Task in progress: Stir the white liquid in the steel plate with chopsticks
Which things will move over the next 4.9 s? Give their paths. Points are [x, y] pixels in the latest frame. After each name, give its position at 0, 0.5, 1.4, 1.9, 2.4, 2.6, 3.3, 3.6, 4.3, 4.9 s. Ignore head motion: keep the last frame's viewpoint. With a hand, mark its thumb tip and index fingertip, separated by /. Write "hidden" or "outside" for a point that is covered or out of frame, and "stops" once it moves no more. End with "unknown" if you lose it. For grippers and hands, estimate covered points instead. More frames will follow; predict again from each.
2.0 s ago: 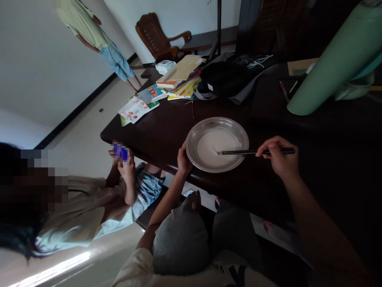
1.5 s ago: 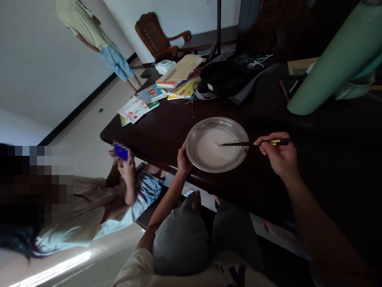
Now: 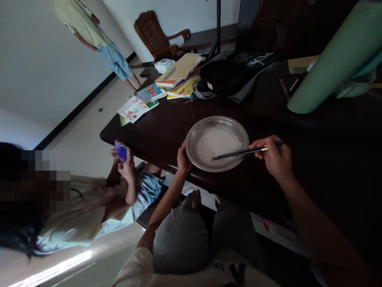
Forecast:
pair of black chopsticks: [248, 151] [246, 150] [248, 148] [245, 150] [242, 150] [253, 145] [249, 151] [252, 146] [240, 150] [255, 147]
right hand: [265, 138]/[257, 148] [256, 144]/[257, 147] [260, 142]/[258, 147] [258, 140]/[254, 150] [254, 143]/[249, 151] [265, 139]/[257, 152] [268, 142]/[258, 156] [263, 144]/[261, 154] [252, 145]/[246, 151] [270, 138]/[261, 150]

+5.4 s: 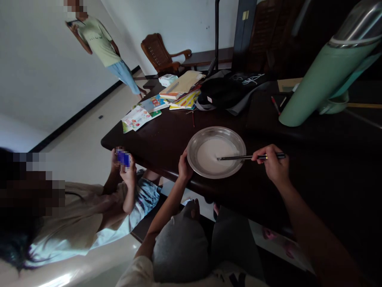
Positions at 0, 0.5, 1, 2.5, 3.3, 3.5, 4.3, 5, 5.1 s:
pair of black chopsticks: [251, 157] [245, 158] [239, 158] [250, 157] [255, 156] [239, 159] [239, 158] [243, 158] [242, 155]
right hand: [265, 146]/[256, 157] [255, 149]/[249, 161] [249, 153]/[244, 164] [261, 147]/[254, 160] [268, 144]/[258, 156] [251, 151]/[247, 162] [250, 152]/[245, 162] [255, 149]/[249, 161] [251, 151]/[247, 161]

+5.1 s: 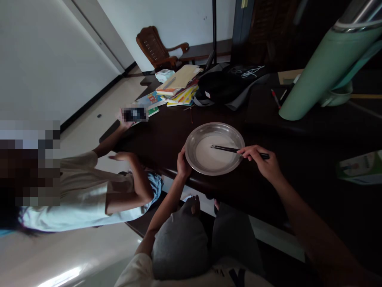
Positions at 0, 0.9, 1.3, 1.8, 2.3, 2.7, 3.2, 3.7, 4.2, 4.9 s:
pair of black chopsticks: [240, 151] [251, 153] [248, 155] [238, 153] [249, 150] [249, 150] [245, 156] [239, 156] [239, 151] [237, 156]
right hand: [249, 147]/[245, 158] [262, 142]/[254, 155] [260, 142]/[253, 155] [248, 148]/[244, 159] [261, 141]/[254, 154] [261, 140]/[253, 153] [256, 144]/[250, 156] [249, 148]/[245, 159] [248, 149]/[243, 158] [247, 150]/[243, 161]

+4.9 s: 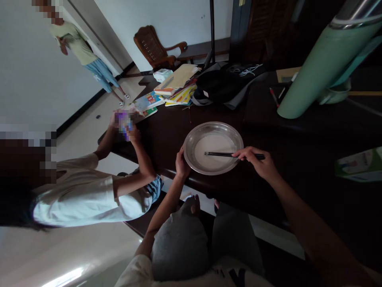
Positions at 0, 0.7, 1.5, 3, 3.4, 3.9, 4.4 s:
pair of black chopsticks: [235, 155] [247, 152] [251, 154] [249, 150] [248, 149] [242, 155] [239, 152]
right hand: [245, 149]/[241, 160] [257, 141]/[250, 154] [266, 138]/[254, 153] [259, 141]/[250, 154] [258, 142]/[250, 154] [253, 145]/[246, 158] [250, 147]/[244, 157]

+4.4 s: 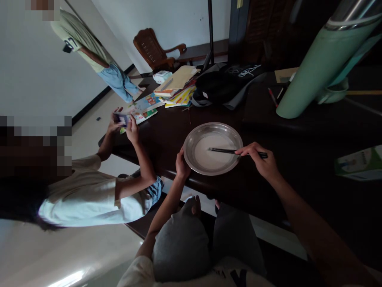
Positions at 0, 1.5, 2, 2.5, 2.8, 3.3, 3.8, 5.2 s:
pair of black chopsticks: [238, 152] [236, 155] [242, 149] [249, 151] [245, 149] [249, 153] [236, 155] [247, 149]
right hand: [249, 147]/[244, 157] [248, 148]/[242, 159] [252, 144]/[245, 155] [261, 140]/[251, 154] [256, 141]/[249, 153] [262, 139]/[253, 153] [248, 148]/[241, 157] [258, 141]/[249, 153]

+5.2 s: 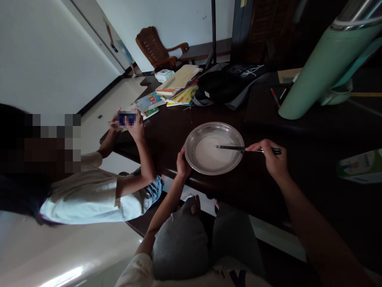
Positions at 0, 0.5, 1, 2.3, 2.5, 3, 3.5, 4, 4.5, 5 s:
pair of black chopsticks: [248, 149] [247, 152] [237, 152] [247, 151] [236, 155] [244, 150] [248, 153] [239, 156] [239, 149] [248, 149]
right hand: [259, 141]/[251, 154] [258, 142]/[250, 155] [250, 145]/[243, 155] [259, 140]/[248, 151] [248, 147]/[241, 156] [254, 143]/[246, 153] [259, 140]/[250, 153] [252, 145]/[245, 157] [249, 147]/[243, 155] [257, 141]/[248, 152]

